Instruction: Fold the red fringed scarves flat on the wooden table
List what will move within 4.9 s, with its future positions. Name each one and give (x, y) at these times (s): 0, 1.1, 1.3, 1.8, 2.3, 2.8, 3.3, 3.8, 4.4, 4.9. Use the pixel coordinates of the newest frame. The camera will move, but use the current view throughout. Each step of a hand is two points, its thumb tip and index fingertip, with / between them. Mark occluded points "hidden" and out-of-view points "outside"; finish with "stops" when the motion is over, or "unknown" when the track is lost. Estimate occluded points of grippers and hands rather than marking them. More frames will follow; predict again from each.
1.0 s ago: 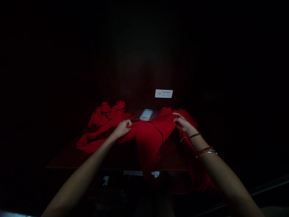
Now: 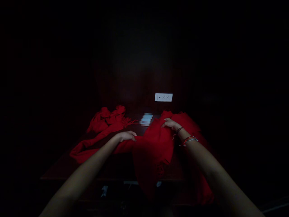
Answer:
red fringed scarf: (145, 145) (145, 135) (144, 139) (145, 141) (148, 145) (149, 141) (146, 136) (145, 138) (146, 137) (147, 142)
left hand: (137, 142)/(137, 140) (132, 121)/(139, 115) (136, 134)/(136, 126) (134, 144)/(133, 135) (152, 140)/(148, 131) (150, 143)/(148, 133) (139, 138)/(137, 131) (131, 141)/(134, 136) (147, 162)/(152, 149) (146, 158)/(147, 146)

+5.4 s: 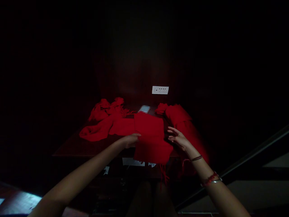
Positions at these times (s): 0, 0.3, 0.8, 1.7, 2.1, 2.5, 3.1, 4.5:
red fringed scarf: (144, 127) (144, 128) (145, 128) (150, 133) (149, 129) (148, 128) (144, 127) (147, 129)
left hand: (141, 141)/(145, 135) (144, 145)/(144, 136) (140, 139)/(143, 135) (150, 131)/(149, 126) (148, 132)/(147, 124) (148, 131)/(146, 122) (142, 124)/(139, 119) (145, 130)/(144, 123)
right hand: (170, 138)/(168, 127) (164, 142)/(165, 132) (166, 135)/(167, 128) (171, 135)/(168, 129) (170, 132)/(165, 127) (161, 131)/(159, 128) (152, 126)/(152, 122) (154, 129)/(155, 123)

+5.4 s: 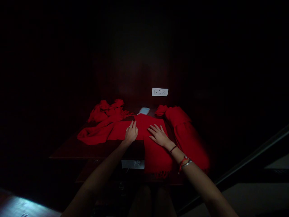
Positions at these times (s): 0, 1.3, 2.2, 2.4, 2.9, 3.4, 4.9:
left hand: (137, 128)/(136, 122) (143, 127)/(141, 121) (142, 128)/(142, 123) (141, 129)/(142, 124) (142, 127)/(140, 121) (143, 128)/(139, 121) (136, 125)/(136, 119)
right hand: (150, 137)/(148, 129) (165, 135)/(161, 130) (162, 128)/(161, 127) (162, 124)/(163, 121) (160, 122)/(160, 119) (157, 129)/(158, 127) (138, 132)/(143, 128)

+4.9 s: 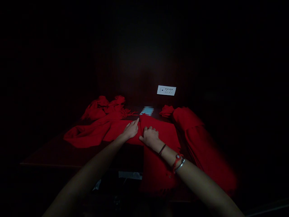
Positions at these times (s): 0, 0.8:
red fringed scarf: (144, 133) (149, 136)
left hand: (138, 126)/(138, 119) (122, 125)/(122, 124)
right hand: (141, 135)/(147, 130) (180, 126)/(179, 121)

